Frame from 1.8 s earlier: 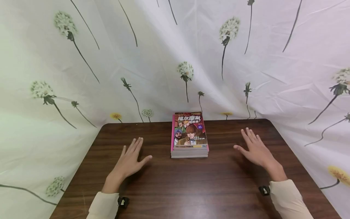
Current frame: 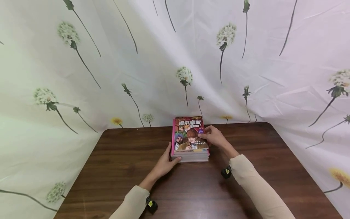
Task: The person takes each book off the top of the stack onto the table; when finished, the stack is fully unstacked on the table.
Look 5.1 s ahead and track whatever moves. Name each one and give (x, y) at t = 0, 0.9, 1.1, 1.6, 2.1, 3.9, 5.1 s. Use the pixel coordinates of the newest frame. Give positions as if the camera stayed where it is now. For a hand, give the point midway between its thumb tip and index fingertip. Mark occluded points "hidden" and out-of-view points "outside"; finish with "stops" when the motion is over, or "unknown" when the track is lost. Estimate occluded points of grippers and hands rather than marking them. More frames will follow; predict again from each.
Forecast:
red Sherlock Holmes comic book: (191, 133) (197, 131) (200, 130) (207, 128) (222, 127) hidden (257, 143)
right hand: (194, 133) (202, 132) (203, 131) (210, 128) (226, 126) unknown

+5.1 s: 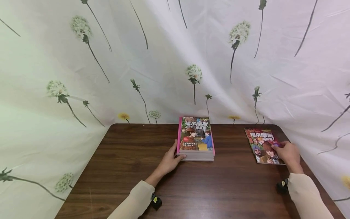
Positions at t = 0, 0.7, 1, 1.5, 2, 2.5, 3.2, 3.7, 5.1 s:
green Sherlock Holmes comic book: (196, 134) (196, 134) (196, 134) (196, 134) (196, 134) (198, 133) (199, 134) (200, 134) (208, 129)
right hand: (272, 145) (246, 131) (235, 126) (217, 121) (202, 124) (199, 130) (199, 130) (200, 130) (209, 119)

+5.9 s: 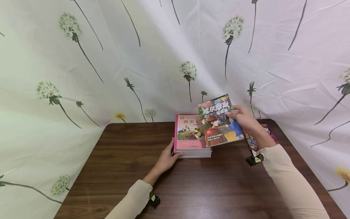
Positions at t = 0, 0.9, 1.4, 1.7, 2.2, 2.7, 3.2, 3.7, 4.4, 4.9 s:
green Sherlock Holmes comic book: (220, 120) (236, 123) (233, 130) (233, 134) (231, 138) stops
right hand: (222, 110) (238, 114) (235, 122) (233, 126) (231, 131) (231, 136) (230, 136) (229, 134) (204, 140) (199, 143)

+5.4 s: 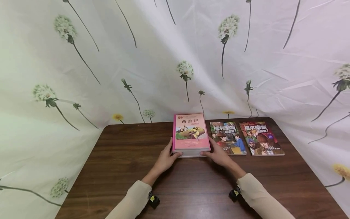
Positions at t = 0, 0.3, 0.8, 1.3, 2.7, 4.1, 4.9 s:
light pink Journey to the West book: (191, 131) (191, 131) (191, 131) (191, 131) (182, 129) (158, 122) (150, 129)
left hand: (170, 143) (170, 144) (166, 134) (170, 129) (168, 126) (145, 119) (138, 127)

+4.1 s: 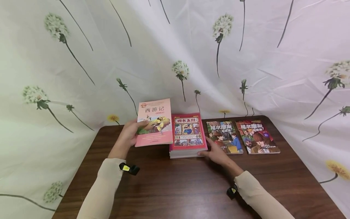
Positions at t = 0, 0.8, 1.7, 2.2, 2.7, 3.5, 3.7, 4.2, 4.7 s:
light pink Journey to the West book: (154, 122) (147, 130) (151, 140) (153, 141) (152, 139) (152, 139) (151, 141) (149, 143) (149, 143)
left hand: (141, 120) (134, 128) (138, 138) (139, 137) (147, 139) (149, 142) (150, 144) (156, 131) (164, 130)

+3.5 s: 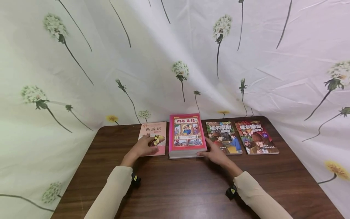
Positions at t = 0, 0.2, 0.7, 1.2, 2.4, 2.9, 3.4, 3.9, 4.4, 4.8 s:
red Four Books and Five Classics book: (188, 131) (188, 131) (188, 131) (187, 131) (182, 133) (181, 131) (180, 132) (171, 129) (155, 127) (143, 128)
left hand: (149, 142) (150, 144) (156, 131) (164, 130) (164, 135) (165, 131) (164, 127) (155, 124) (140, 122) (128, 124)

